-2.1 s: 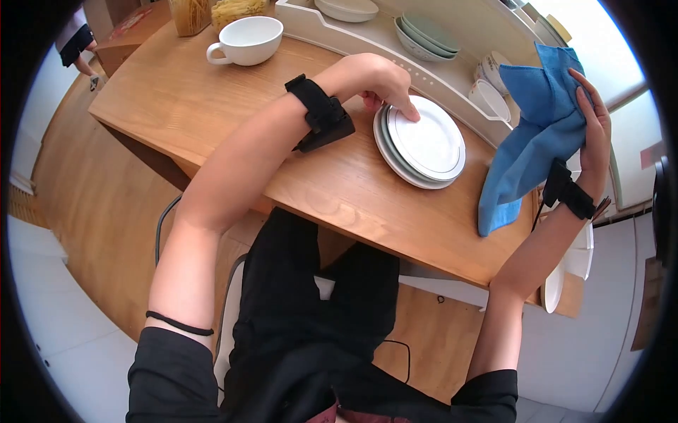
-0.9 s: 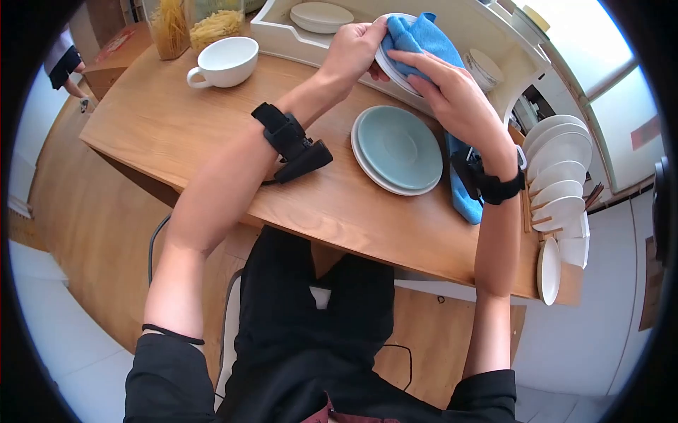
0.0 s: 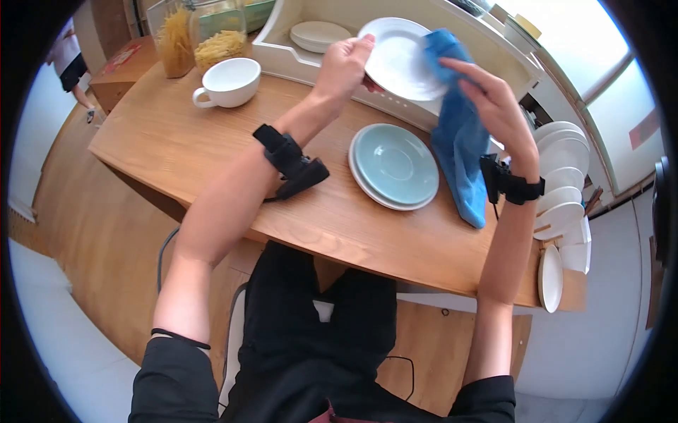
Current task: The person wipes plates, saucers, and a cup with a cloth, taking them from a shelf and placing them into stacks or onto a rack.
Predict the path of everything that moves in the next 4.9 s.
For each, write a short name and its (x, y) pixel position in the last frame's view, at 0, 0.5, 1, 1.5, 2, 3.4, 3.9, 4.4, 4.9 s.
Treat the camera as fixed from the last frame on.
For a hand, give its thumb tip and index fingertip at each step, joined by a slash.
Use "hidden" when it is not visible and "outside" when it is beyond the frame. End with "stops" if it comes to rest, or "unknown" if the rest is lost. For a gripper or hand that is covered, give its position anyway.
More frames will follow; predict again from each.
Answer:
blue cloth: (461, 127) (459, 137) (469, 161) (475, 158) (485, 154) (549, 170) (551, 168) (541, 169) (515, 160)
small white saucer: (404, 59) (431, 77) (436, 109) (424, 117) (437, 101) (328, 34) (322, 31) stops
left hand: (375, 36)/(384, 57) (399, 50)/(402, 80) (411, 77)/(401, 108) (410, 72)/(404, 104) (412, 80)/(403, 107) (327, 35)/(333, 45) (334, 39)/(342, 43) (398, 140)/(366, 137) (380, 137)/(346, 143)
right hand: (460, 86)/(441, 67) (471, 68)/(456, 43) (473, 81)/(455, 63) (453, 96)/(438, 74) (488, 80)/(479, 58) (598, 123)/(597, 106) (594, 123)/(595, 104) (582, 114)/(581, 92) (545, 98)/(550, 68)

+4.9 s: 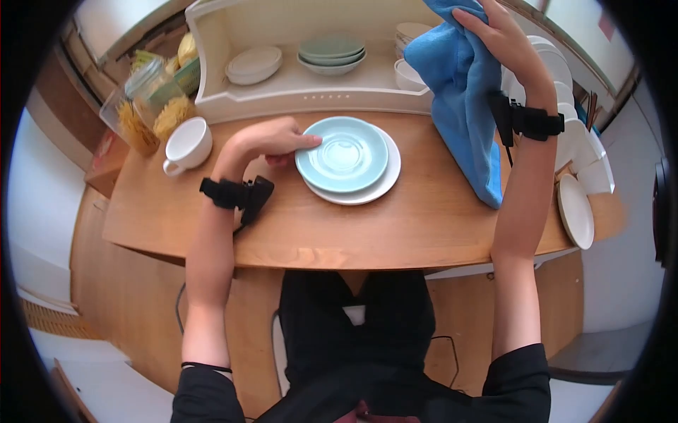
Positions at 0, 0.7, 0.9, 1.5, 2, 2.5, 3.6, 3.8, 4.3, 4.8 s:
blue cloth: (464, 100) (386, 123) (379, 128) (394, 114) (384, 127) (408, 106) (424, 132) (421, 133) (398, 105) (400, 104)
light blue saucer: (341, 154) (329, 100) (321, 94) (343, 104) (323, 92) (329, 81) (360, 115) (357, 115) (330, 85) (325, 67)
left hand: (322, 139)/(293, 158) (298, 74)/(308, 99) (291, 71)/(303, 94) (310, 82)/(320, 105) (293, 72)/(305, 93) (290, 68)/(303, 87) (332, 118)/(332, 139) (338, 111)/(335, 134) (310, 76)/(319, 99) (300, 70)/(316, 87)
right hand: (461, 16)/outside (332, 91)/(310, 72) (335, 100)/(305, 89) (355, 70)/(328, 67) (341, 89)/(313, 88) (380, 51)/(354, 42) (359, 72)/(329, 58) (356, 75)/(325, 60) (352, 57)/(327, 33) (364, 47)/(352, 19)

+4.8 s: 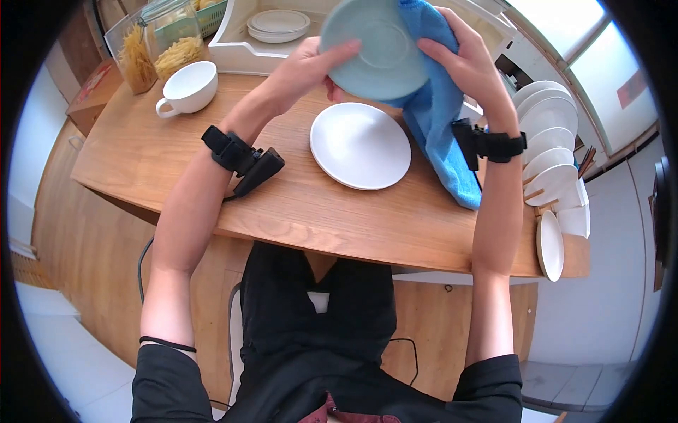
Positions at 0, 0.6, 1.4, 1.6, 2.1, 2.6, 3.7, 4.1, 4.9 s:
blue cloth: (438, 106) (431, 136) (432, 107) (430, 106) (439, 123) (431, 137) (419, 109) (445, 113) (527, 129)
light blue saucer: (377, 47) (371, 99) (375, 58) (366, 38) (387, 71) (371, 98) (361, 38) (384, 50) outside
left hand: (357, 40)/(360, 62) (368, 91)/(358, 94) (368, 56)/(363, 70) (354, 36)/(354, 53) (368, 62)/(366, 70) (368, 94)/(355, 97) (343, 28)/(350, 48) (373, 70)/(365, 91) (280, 2)/(289, 8)
right hand: (423, 42)/(420, 13) (396, 74)/(374, 56) (409, 44)/(403, 16) (412, 35)/(409, 7) (420, 55)/(412, 33) (392, 77)/(377, 59) (402, 43)/(404, 16) (429, 41)/(428, 23) (562, 68)/(560, 50)

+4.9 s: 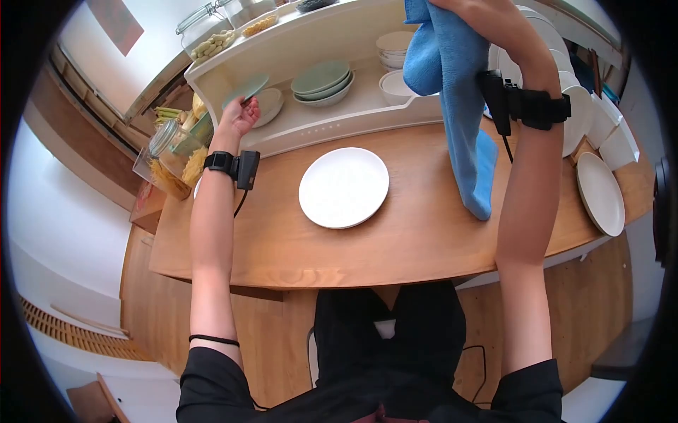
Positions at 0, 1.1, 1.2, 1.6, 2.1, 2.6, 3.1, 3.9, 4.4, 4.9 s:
blue cloth: (456, 90) (443, 88) (441, 86) (432, 76) (428, 76) (428, 89) (415, 102) (393, 132) (371, 144) (392, 132)
light blue saucer: (246, 90) (259, 101) stops
white plate: (344, 187) (344, 187) (344, 187) (344, 187) (344, 187) (344, 187) (343, 186) (326, 181) (317, 147) (332, 130)
left hand: (243, 95)/(252, 96) (259, 106)/(267, 112) (264, 106)/(272, 111) (273, 106)/(278, 105) (272, 104)/(277, 102) (300, 136)/(297, 148) (315, 178)/(300, 197) (293, 166)/(289, 186) (280, 142)/(283, 163) (288, 126)/(299, 149)
right hand: outside outside outside outside (404, 2)/outside (402, 11)/outside (379, 36)/(373, 21) (350, 82)/(345, 71) (317, 107)/(315, 93) (323, 90)/(316, 75)

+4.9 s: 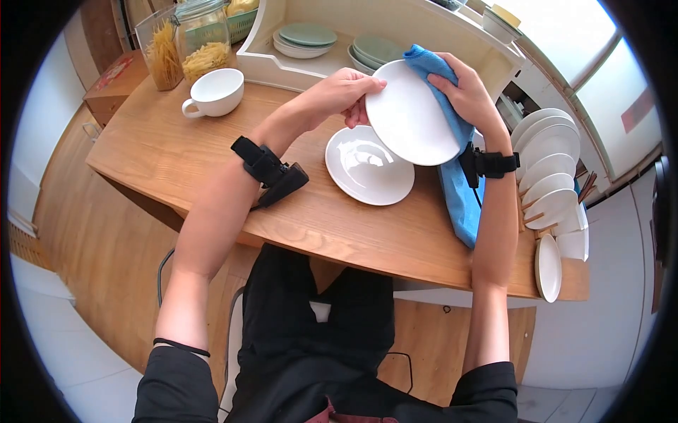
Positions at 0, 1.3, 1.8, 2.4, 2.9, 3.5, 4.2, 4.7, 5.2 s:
blue cloth: (460, 148) (417, 134) (449, 149) (444, 145) (417, 137) (425, 127) (455, 146) (454, 141) (461, 126)
white plate: (414, 113) (370, 61) (406, 110) (396, 89) (375, 60) (361, 43) (401, 148) (402, 99) (350, 54)
left hand: (387, 83)/(378, 109) (336, 38)/(353, 65) (387, 67)/(386, 94) (371, 58)/(376, 82) (349, 46)/(359, 69) (330, 38)/(347, 55) (398, 95)/(389, 114) (377, 59)/(383, 80) (318, 46)/(337, 58)
right hand: (429, 77)/(427, 60) (384, 108)/(373, 87) (420, 72)/(408, 48) (417, 78)/(407, 54) (375, 92)/(362, 71) (397, 80)/(390, 58) (420, 106)/(404, 96) (433, 71)/(422, 57) (477, 75)/(466, 57)

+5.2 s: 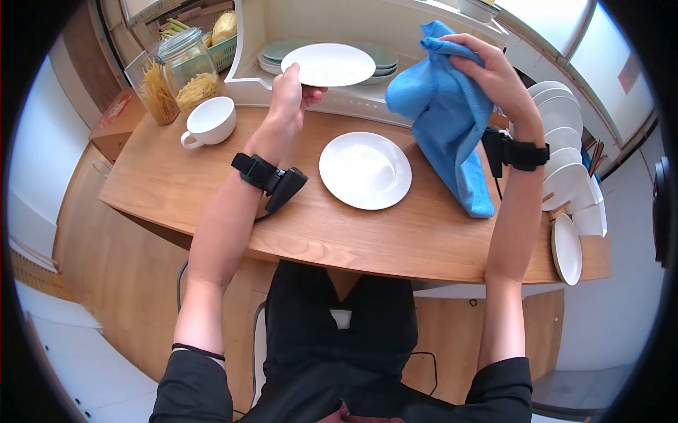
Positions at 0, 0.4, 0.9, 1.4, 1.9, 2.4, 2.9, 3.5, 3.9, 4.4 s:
blue cloth: (445, 116) (488, 113) (506, 117) (504, 115) (492, 124) (455, 128) (431, 123) (433, 122) (419, 133) (446, 112)
white plate: (328, 65) (299, 53) (287, 47) stops
white plate: (366, 170) (366, 170) (366, 170) (366, 170) (366, 170) (365, 171) (365, 156) (368, 120) (358, 121) (354, 81)
left hand: (295, 63)/(316, 70) (285, 51)/(298, 55) (285, 44)/(294, 45) (284, 48)/(296, 58) (335, 50)/(330, 80) (348, 148)/(327, 158) (344, 128)/(340, 131) (342, 83)/(346, 88) (337, 75)/(343, 80) (303, 56)/(315, 60)
right hand: (451, 61)/(437, 45) (512, 58)/(501, 38) (526, 64)/(516, 44) (522, 63)/(511, 46) (508, 66)/(497, 50) (458, 73)/(450, 62) (425, 69)/(414, 57) (411, 61)/(406, 57) (383, 76)/(373, 72) (473, 36)/(469, 35)

